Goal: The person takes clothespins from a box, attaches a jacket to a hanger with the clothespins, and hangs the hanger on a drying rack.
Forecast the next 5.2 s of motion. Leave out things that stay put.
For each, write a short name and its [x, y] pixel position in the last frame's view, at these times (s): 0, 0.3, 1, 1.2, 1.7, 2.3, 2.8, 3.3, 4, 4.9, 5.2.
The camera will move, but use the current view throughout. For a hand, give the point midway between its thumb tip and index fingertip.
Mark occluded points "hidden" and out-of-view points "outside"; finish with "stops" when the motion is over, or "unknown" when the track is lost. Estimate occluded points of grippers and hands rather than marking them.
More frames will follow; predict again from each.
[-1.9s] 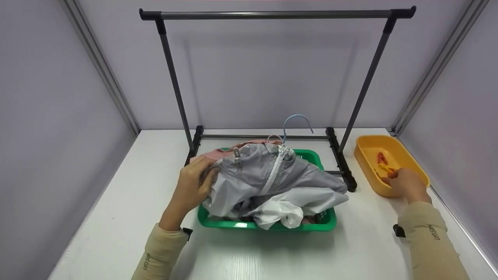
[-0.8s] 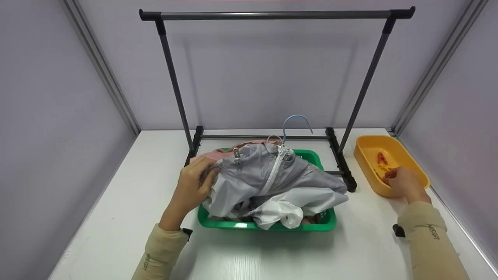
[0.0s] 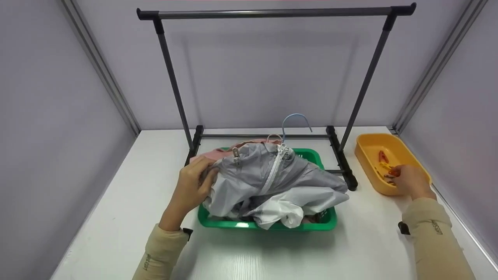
gray clothespin: hidden hidden hidden hidden hidden hidden hidden [402, 162] [397, 159] [389, 149] [383, 148]
right hand: [392, 177] [389, 177] [389, 177] [389, 178] [390, 177] [392, 180] [393, 176] [398, 165] [398, 152] [396, 144] [390, 144]

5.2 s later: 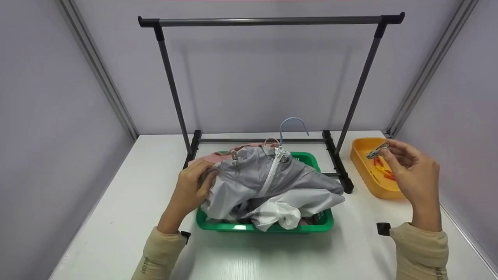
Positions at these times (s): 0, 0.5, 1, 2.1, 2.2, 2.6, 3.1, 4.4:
gray clothespin: [377, 151] [364, 153] [347, 158] [323, 164] [321, 164] [317, 165] [315, 165] [314, 161]
right hand: [383, 147] [371, 151] [353, 154] [329, 164] [327, 164] [323, 165] [322, 166] [316, 161]

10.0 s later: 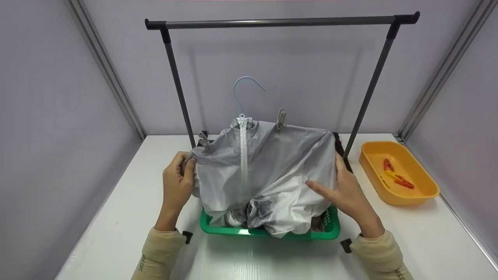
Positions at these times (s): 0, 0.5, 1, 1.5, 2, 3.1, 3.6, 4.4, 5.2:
gray and white jacket: [263, 175] [262, 175] [261, 178] [260, 182] [256, 189] [258, 201] stops
gray clothespin: [280, 120] [281, 120] [282, 124] [283, 125] [283, 127] [283, 131] [281, 130] [277, 129] [276, 129]
right hand: [321, 164] [319, 172] [319, 181] [316, 199] [312, 222] [319, 256] [323, 272] outside outside

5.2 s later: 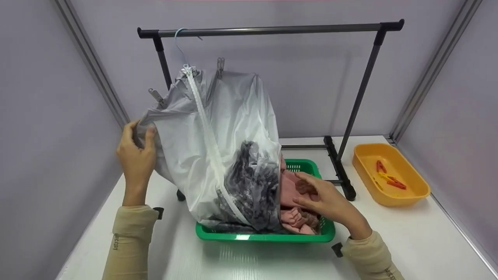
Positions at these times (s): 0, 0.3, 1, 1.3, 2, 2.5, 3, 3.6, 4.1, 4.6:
left hand: [145, 125] [144, 138] [165, 166] [171, 172] [176, 177] [181, 181] [182, 182] [181, 181] [182, 170] [179, 168]
right hand: [292, 186] [288, 186] [276, 189] [271, 194] [269, 194] [267, 187] [268, 182] [270, 176] [274, 163] [287, 142]

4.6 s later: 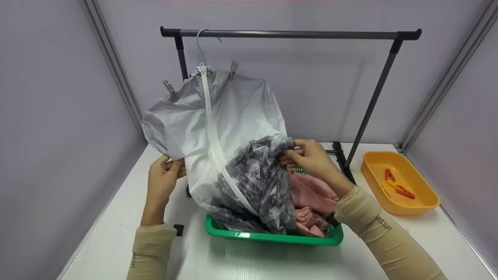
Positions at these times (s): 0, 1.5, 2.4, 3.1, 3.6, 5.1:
left hand: [181, 158] [179, 160] [178, 162] [207, 180] [213, 189] [205, 183]
right hand: [283, 151] [293, 154] [303, 125] [272, 166] [269, 186] [285, 178]

